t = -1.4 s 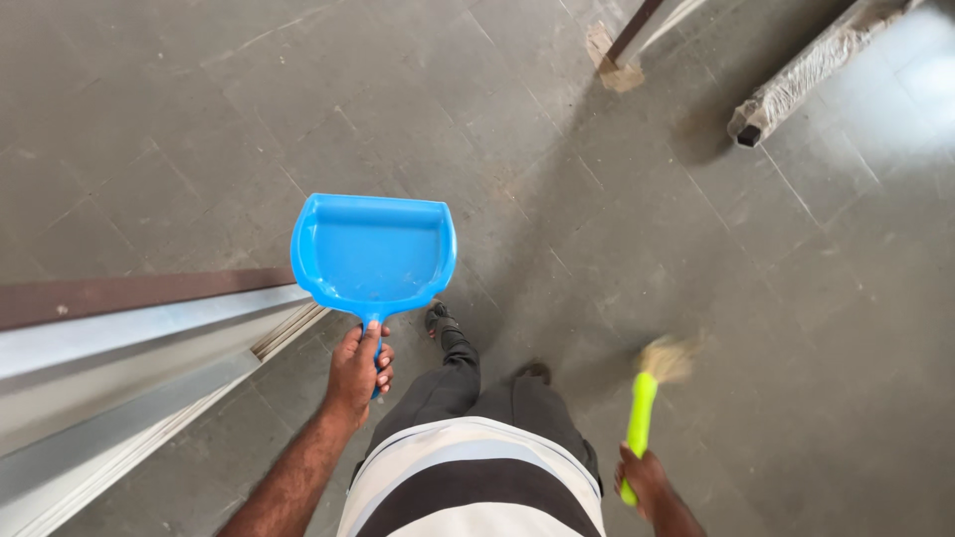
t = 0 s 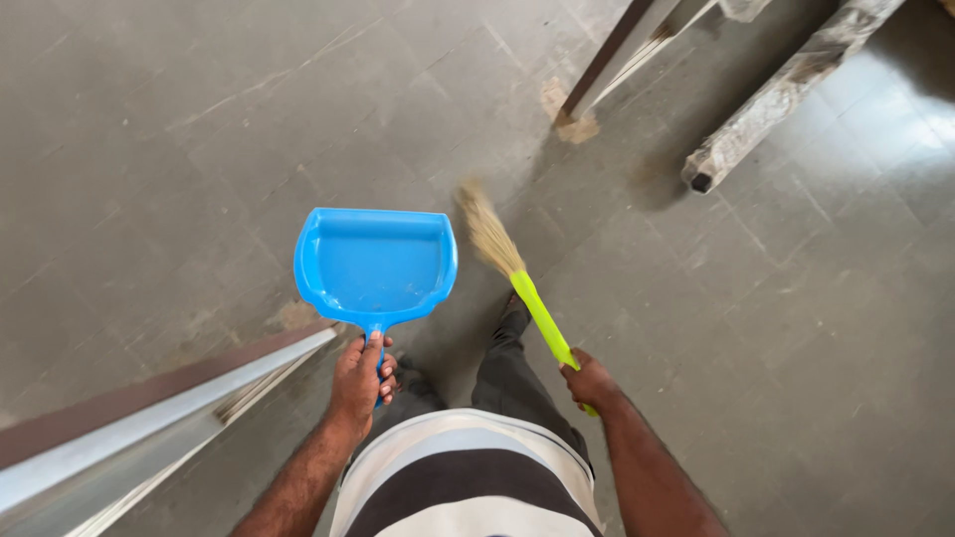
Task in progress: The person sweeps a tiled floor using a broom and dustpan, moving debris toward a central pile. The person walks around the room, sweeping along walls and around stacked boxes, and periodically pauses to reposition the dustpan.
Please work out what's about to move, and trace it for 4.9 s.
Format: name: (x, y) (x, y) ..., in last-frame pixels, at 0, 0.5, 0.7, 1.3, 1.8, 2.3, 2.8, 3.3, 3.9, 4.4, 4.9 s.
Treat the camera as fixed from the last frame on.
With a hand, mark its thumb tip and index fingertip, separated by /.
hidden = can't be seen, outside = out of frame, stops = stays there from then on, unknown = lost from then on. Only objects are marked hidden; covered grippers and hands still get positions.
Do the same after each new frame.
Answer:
blue plastic dustpan: (376, 274) (433, 238) (421, 250) (359, 284) (282, 272) (216, 249) (252, 169) (293, 29) (309, 117) (390, 224) (511, 292)
grass broom with lime-green handle: (521, 282) (733, 326) (702, 293) (505, 142) (483, 249) (355, 91) (492, 129) outside (381, 36) (461, 84) (352, 98)
left hand: (377, 334)/(390, 347) (442, 295)/(452, 309) (435, 310)/(448, 321) (393, 336)/(412, 341) (313, 320)/(336, 326) (255, 294)/(282, 298) (291, 205)/(316, 215) (334, 67)/(359, 83) (366, 136)/(387, 139) (453, 217)/(468, 209) (566, 263)/(570, 250)
right hand: (561, 370)/(572, 353) (703, 380)/(704, 391) (689, 322)/(690, 334) (538, 217)/(543, 214) (524, 299)/(536, 301) (416, 176)/(420, 164) (520, 169)/(532, 176) (581, 40)/(587, 31) (449, 69)/(451, 66) (504, 85)/(512, 85) (498, 87)/(491, 88)

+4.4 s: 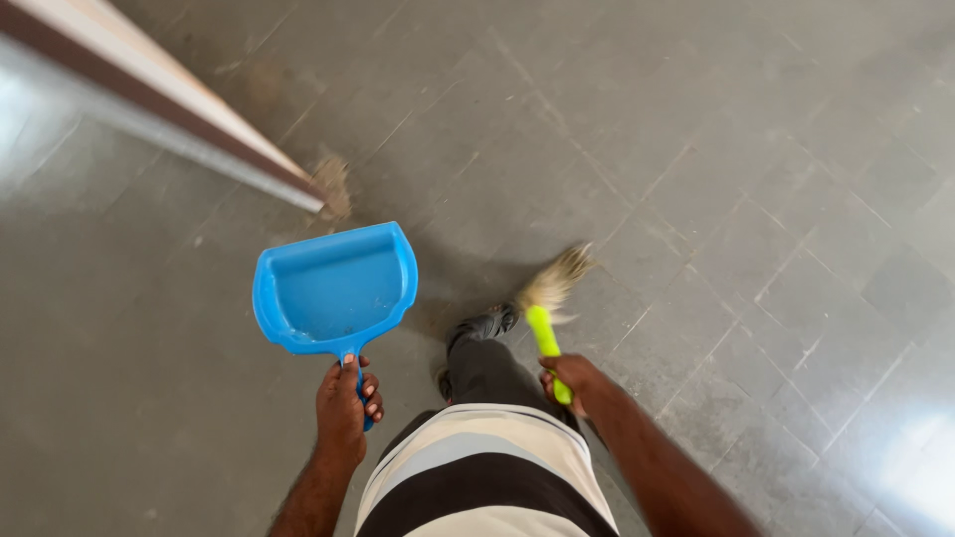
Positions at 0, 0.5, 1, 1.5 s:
blue plastic dustpan: (336, 292) (286, 425) (338, 372) (406, 254)
grass broom with lime-green handle: (539, 316) (488, 221) (457, 356) (577, 125)
left hand: (349, 356)/(366, 367) (320, 481)/(342, 479) (371, 422)/(392, 424) (441, 307)/(459, 313)
right hand: (543, 360)/(545, 369) (526, 362)/(529, 353) (517, 375)/(512, 371) (640, 206)/(637, 181)

